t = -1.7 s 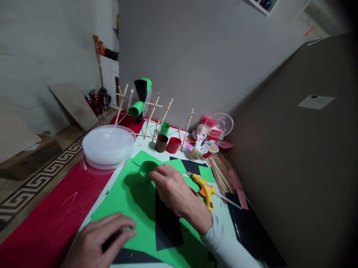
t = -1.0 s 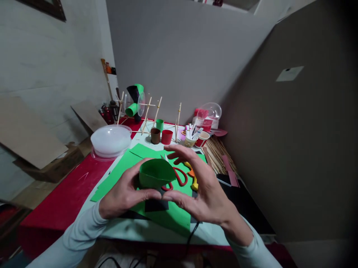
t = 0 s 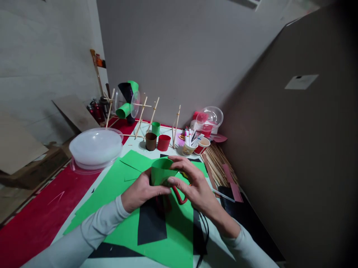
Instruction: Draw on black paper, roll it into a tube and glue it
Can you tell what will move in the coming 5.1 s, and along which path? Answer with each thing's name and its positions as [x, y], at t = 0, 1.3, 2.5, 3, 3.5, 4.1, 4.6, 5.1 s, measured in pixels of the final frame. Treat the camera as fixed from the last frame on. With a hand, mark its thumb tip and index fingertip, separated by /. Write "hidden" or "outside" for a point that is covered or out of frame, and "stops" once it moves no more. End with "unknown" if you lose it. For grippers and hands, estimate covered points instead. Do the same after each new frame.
green paper tube: [163, 171] [167, 122] [164, 132] stops
left hand: [173, 189]/[170, 173] [163, 171]/[158, 161] [164, 178]/[165, 177] [147, 156]/[144, 154] [156, 180]/[152, 175] [155, 197]/[150, 185] [150, 197]/[162, 199] [143, 219]/[166, 216]
right hand: [168, 180]/[169, 174] [169, 126]/[170, 124] [166, 134]/[167, 130] [214, 154]/[207, 150] [175, 196]/[172, 192] [173, 199]/[172, 186] [173, 201]/[172, 193] [174, 197]/[175, 193]

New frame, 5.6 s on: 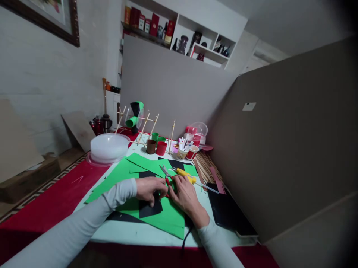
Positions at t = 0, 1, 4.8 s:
black paper strip: [149, 198] [143, 170] hidden
left hand: [166, 203]/[170, 196] [145, 145]/[146, 145] unknown

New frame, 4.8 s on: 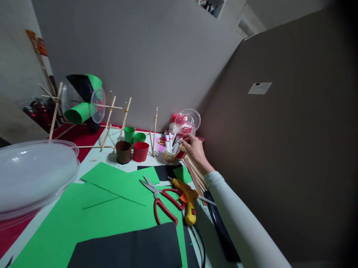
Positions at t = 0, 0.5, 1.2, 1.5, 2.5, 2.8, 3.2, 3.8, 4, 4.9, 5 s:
white marker with blue tip: [178, 144] [174, 144] [151, 195] [151, 198] [162, 190] [164, 191] [163, 193] [128, 241] [137, 220] [190, 234] [174, 238]
white marker cap: hidden hidden [119, 257] [120, 260] [119, 264] [121, 262] [121, 266] outside outside hidden hidden

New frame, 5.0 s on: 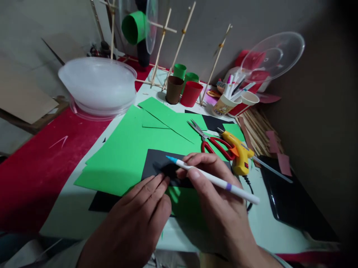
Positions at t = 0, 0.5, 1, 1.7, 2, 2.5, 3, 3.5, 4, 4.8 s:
white marker with blue tip: [213, 179] [190, 185] [188, 184] [191, 189] [191, 190] [191, 188] [190, 185] [185, 184] [184, 186] [188, 205]
left hand: [158, 212]/[173, 198] [137, 204]/[156, 197] [136, 210]/[155, 206] [139, 214]/[156, 205] [141, 216]/[157, 204] [139, 213]/[156, 205] [143, 210]/[155, 205] [140, 212]/[154, 204] [139, 211]/[154, 204] [137, 215]/[155, 205]
right hand: [189, 166]/[188, 166] [169, 169]/[174, 173] [169, 168]/[171, 175] [168, 169]/[171, 177] [167, 171]/[172, 178] [168, 170]/[172, 176] [168, 169]/[173, 173] [167, 170]/[168, 171] [167, 173]/[168, 174] [164, 193]/[170, 191]

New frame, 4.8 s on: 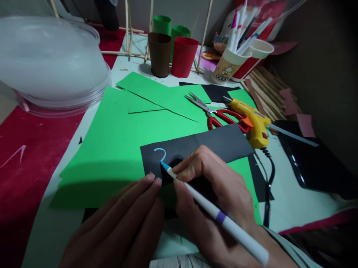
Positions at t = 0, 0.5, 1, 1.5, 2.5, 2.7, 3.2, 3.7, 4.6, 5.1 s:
white marker with blue tip: [210, 208] [219, 216] [226, 233] [225, 235] [203, 177] [201, 178] [200, 181] stops
right hand: [173, 194]/[181, 192] [182, 196]/[191, 201] [181, 202]/[197, 216] [182, 204]/[194, 222] [176, 168]/[178, 166] [174, 169]/[176, 171] [172, 173]/[172, 170] stops

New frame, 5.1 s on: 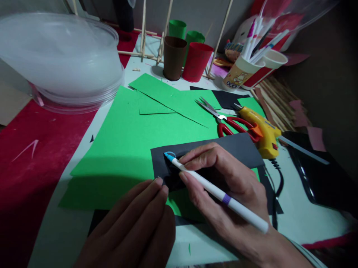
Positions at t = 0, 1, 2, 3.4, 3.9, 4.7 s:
white marker with blue tip: [214, 189] [214, 191] [215, 185] [235, 213] [242, 212] [260, 245]
left hand: [152, 232]/[170, 216] [158, 232]/[172, 217] [158, 237]/[172, 214] [148, 224]/[173, 209] [149, 222]/[172, 209] [142, 228]/[175, 210]
right hand: [183, 179]/[186, 175] [183, 178]/[185, 174] [188, 173]/[189, 171] [200, 194]/[209, 200] [205, 191]/[216, 200] [215, 211]/[227, 224]

